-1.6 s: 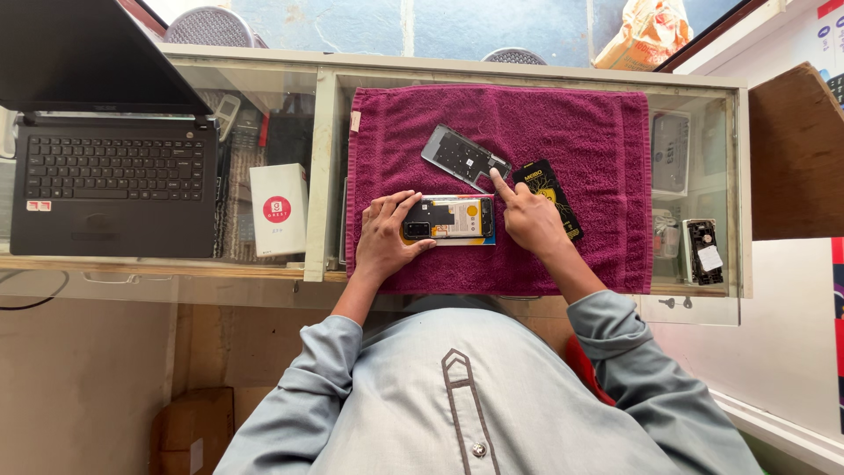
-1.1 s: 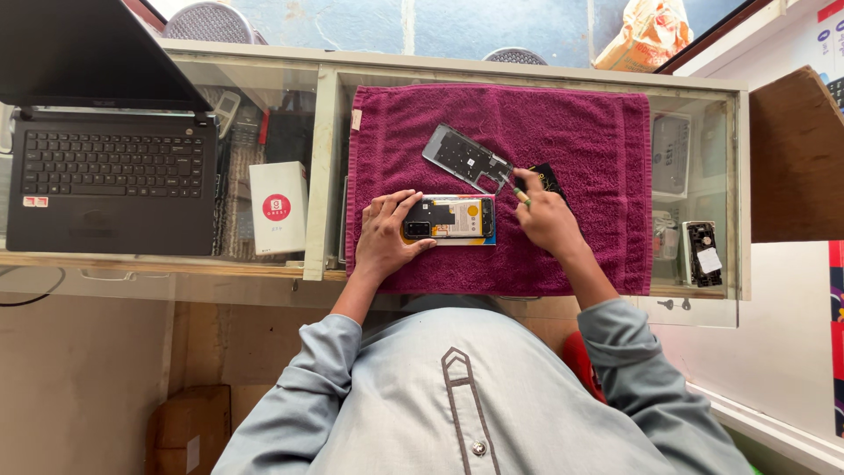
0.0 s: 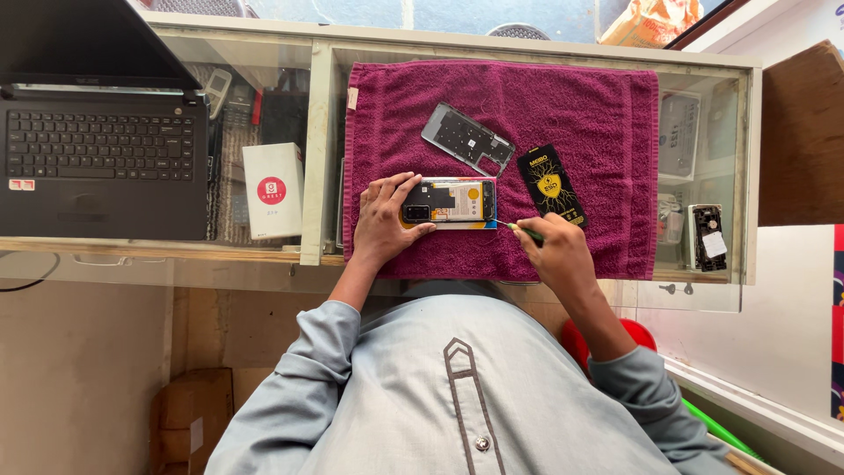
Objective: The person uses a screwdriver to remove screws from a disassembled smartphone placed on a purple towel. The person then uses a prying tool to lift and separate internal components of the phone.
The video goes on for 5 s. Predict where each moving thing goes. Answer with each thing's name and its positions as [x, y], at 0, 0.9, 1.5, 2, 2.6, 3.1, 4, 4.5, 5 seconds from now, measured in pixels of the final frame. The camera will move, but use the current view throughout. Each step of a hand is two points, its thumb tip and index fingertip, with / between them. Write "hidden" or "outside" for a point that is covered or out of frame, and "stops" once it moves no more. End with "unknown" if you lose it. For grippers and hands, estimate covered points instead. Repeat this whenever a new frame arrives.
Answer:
small green and yellow screwdriver: [525, 231] [492, 211] hidden hidden [497, 214] [538, 183] [533, 186] [530, 188] [475, 192]
right hand: [513, 230]/[518, 223] [498, 213]/[497, 201] [505, 210]/[497, 200] [498, 218]/[497, 199] [496, 221]/[507, 207] [530, 183]/[534, 176] [510, 191]/[500, 145] [526, 191]/[531, 180] [463, 195]/[465, 188]

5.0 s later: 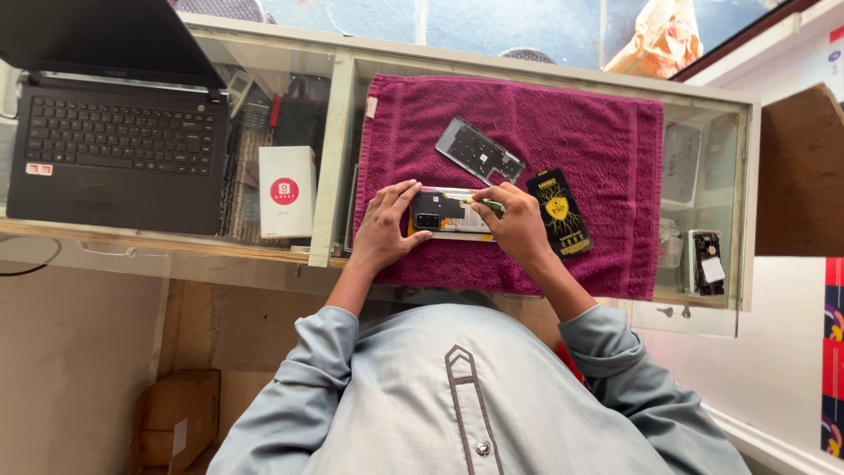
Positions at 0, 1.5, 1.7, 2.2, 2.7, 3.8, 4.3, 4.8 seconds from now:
small green and yellow screwdriver: [485, 203] [428, 193] [431, 193] [437, 196] [444, 198] [456, 198] [466, 204] [467, 204]
left hand: [429, 238]/[418, 182] [429, 240]/[416, 183] [429, 240]/[415, 182] [431, 240]/[417, 183] [431, 241]/[417, 183] [429, 227]/[422, 191] [415, 211]/[411, 206] [410, 207]/[409, 199]
right hand: [473, 205]/[475, 198] [440, 197]/[441, 186] [435, 195]/[435, 177] [438, 192]/[435, 172] [444, 193]/[444, 178] [449, 204]/[454, 194] [454, 211]/[465, 203] [458, 208]/[468, 202]

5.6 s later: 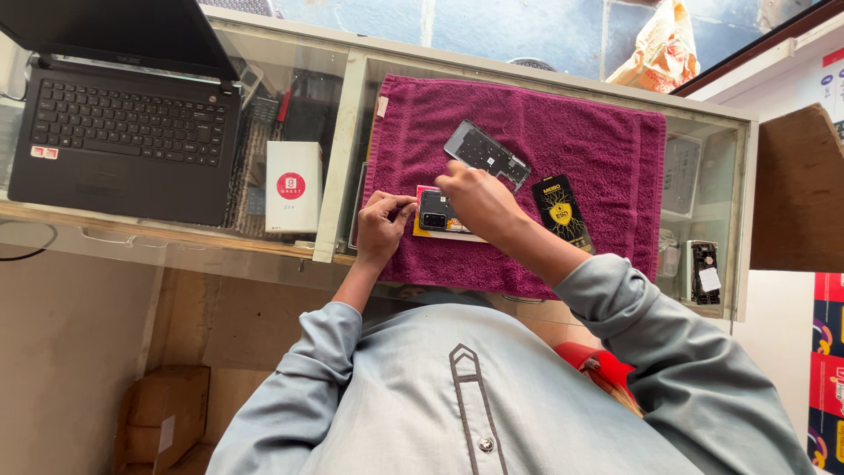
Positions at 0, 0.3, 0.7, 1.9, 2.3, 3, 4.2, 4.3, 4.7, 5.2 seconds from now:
small green and yellow screwdriver: hidden hidden hidden [447, 196] [453, 201] [473, 193] [544, 201] [538, 202] [479, 195] hidden
left hand: [416, 205]/[414, 198] [420, 207]/[411, 205] [417, 207]/[416, 199] [419, 208]/[418, 200] [417, 208]/[418, 199] [426, 206]/[419, 193] [473, 141]/[472, 138] [453, 149]/[450, 144] [440, 242]/[425, 177] [437, 239]/[425, 183]
right hand: [447, 202]/[452, 193] [453, 204]/[449, 196] [440, 198]/[447, 186] [449, 202]/[451, 187] [449, 204]/[454, 187] [467, 200]/[472, 191] [529, 195]/[536, 193] [520, 198]/[526, 194] [470, 197]/[477, 191] [455, 191]/[459, 186]

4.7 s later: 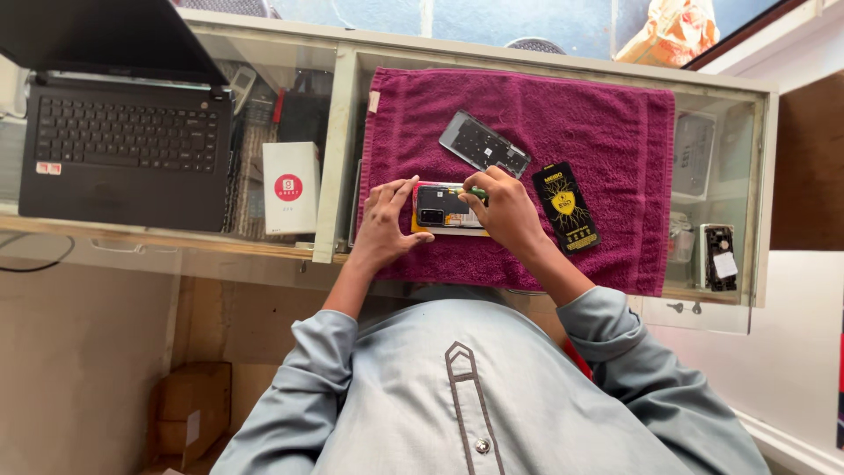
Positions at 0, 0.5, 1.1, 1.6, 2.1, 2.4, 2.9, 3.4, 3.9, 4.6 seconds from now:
small green and yellow screwdriver: [471, 193] hidden hidden hidden hidden hidden [432, 194] [443, 189] hidden hidden
left hand: [434, 241]/[415, 175] [431, 238]/[417, 181] [430, 239]/[415, 184] [430, 238]/[415, 184] [430, 239]/[415, 184] [431, 238]/[415, 184] [414, 212]/[409, 200] [403, 208]/[404, 201] [405, 205]/[400, 203] [395, 203]/[399, 197]
right hand: [461, 195]/[468, 189] [447, 190]/[451, 184] [430, 181]/[422, 162] [441, 179]/[436, 160] [439, 180]/[442, 162] [437, 185]/[447, 173] [426, 204]/[428, 190] [434, 192]/[444, 186] [418, 192]/[425, 187] [422, 190]/[417, 181]

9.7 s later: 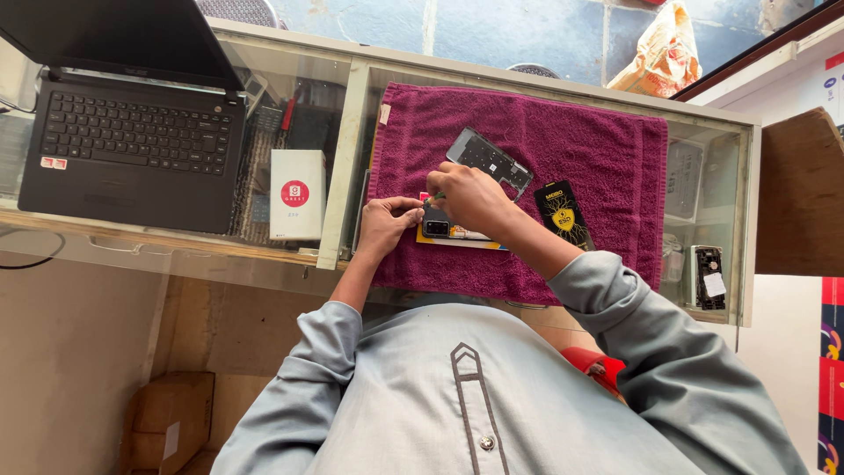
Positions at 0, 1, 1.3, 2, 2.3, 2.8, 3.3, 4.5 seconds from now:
right hand: [433, 204]/[436, 193] [439, 216]/[436, 209] [430, 218]/[421, 203] [426, 218]/[418, 204] [428, 218]/[418, 203] [426, 216]/[430, 205] [433, 213]/[436, 204] [439, 211]/[448, 204]

